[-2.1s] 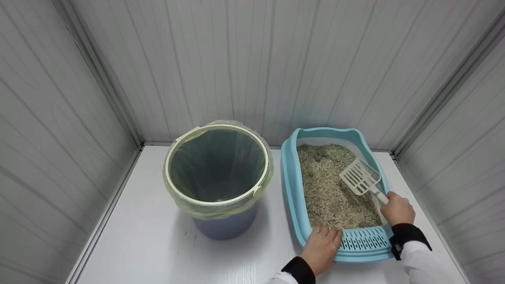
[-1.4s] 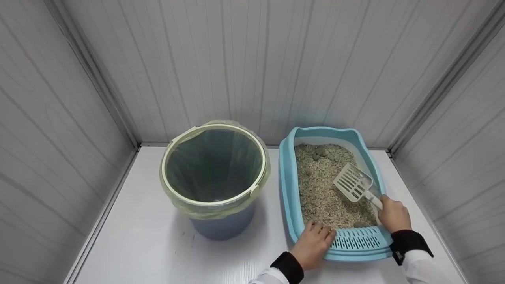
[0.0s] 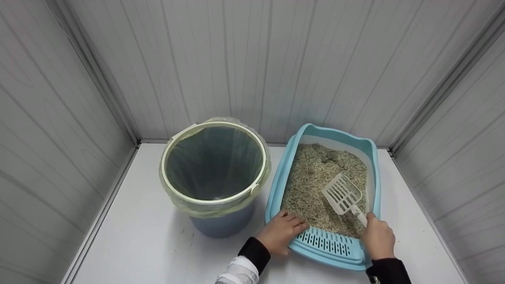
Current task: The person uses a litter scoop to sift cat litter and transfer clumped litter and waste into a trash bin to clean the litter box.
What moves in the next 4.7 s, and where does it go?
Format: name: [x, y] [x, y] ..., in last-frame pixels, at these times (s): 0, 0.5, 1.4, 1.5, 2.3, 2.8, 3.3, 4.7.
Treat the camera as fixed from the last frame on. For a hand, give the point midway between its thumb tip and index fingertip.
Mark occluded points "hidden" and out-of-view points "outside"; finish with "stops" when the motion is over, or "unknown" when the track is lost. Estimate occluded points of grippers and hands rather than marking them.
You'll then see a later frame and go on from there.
white slotted litter scoop: [346, 197] [351, 173] [355, 159] [355, 158] [358, 157] [359, 157] [359, 157] [354, 125]
blue litter box: [326, 194] [325, 194] [326, 195] [326, 195] [331, 197] [333, 199] [338, 199] [339, 195]
left hand: [298, 235] [331, 249] [348, 246] [348, 247] [349, 250] [346, 251] [342, 246] [372, 235]
right hand: [366, 223] [367, 198] [372, 181] [372, 181] [373, 182] [373, 183] [373, 183] [373, 145]

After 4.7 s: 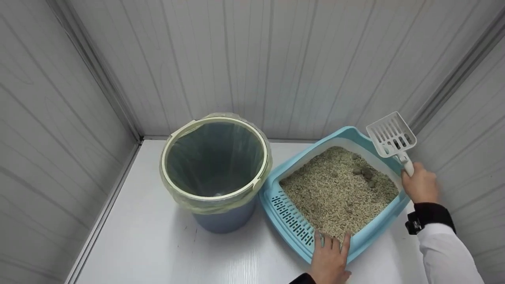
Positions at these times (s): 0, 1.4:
white slotted litter scoop: [394, 140] [385, 154]
right hand: [406, 170] [401, 185]

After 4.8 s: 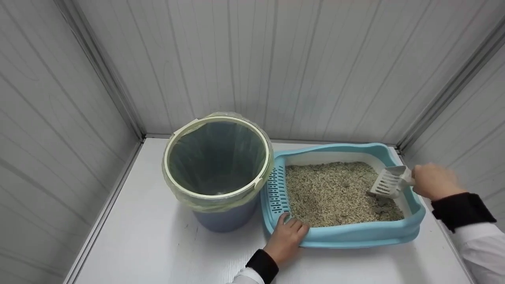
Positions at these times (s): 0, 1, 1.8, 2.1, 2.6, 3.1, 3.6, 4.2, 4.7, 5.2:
white slotted litter scoop: [393, 181] [393, 192] [385, 197] [377, 197] [374, 195] [373, 195] [373, 194] [359, 172] [354, 170] [353, 173]
large gray litter clump: [370, 194] [370, 194] [366, 191] [365, 189] [365, 188] [366, 187] [366, 185] [354, 166] [355, 170] [356, 171]
left hand: [300, 226] [299, 227] [301, 227] [301, 226] [304, 235] [228, 225] [160, 155] [169, 158] stops
right hand: [413, 182] [404, 187] [401, 203] [387, 205] [378, 210] [377, 209] [377, 208] [372, 190] [370, 192] [372, 195]

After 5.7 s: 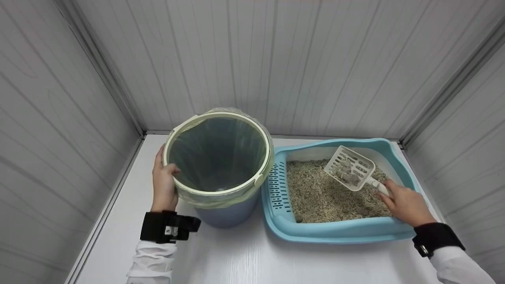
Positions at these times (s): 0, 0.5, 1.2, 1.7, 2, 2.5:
white slotted litter scoop: [354, 170] [354, 171] [351, 174] [347, 172] [338, 155] [287, 132]
large gray litter clump: [347, 173] [354, 170] [349, 170] [346, 167] [336, 150] [284, 125]
right hand: [377, 189] [373, 190] [374, 193] [371, 187] [364, 170] [320, 139]

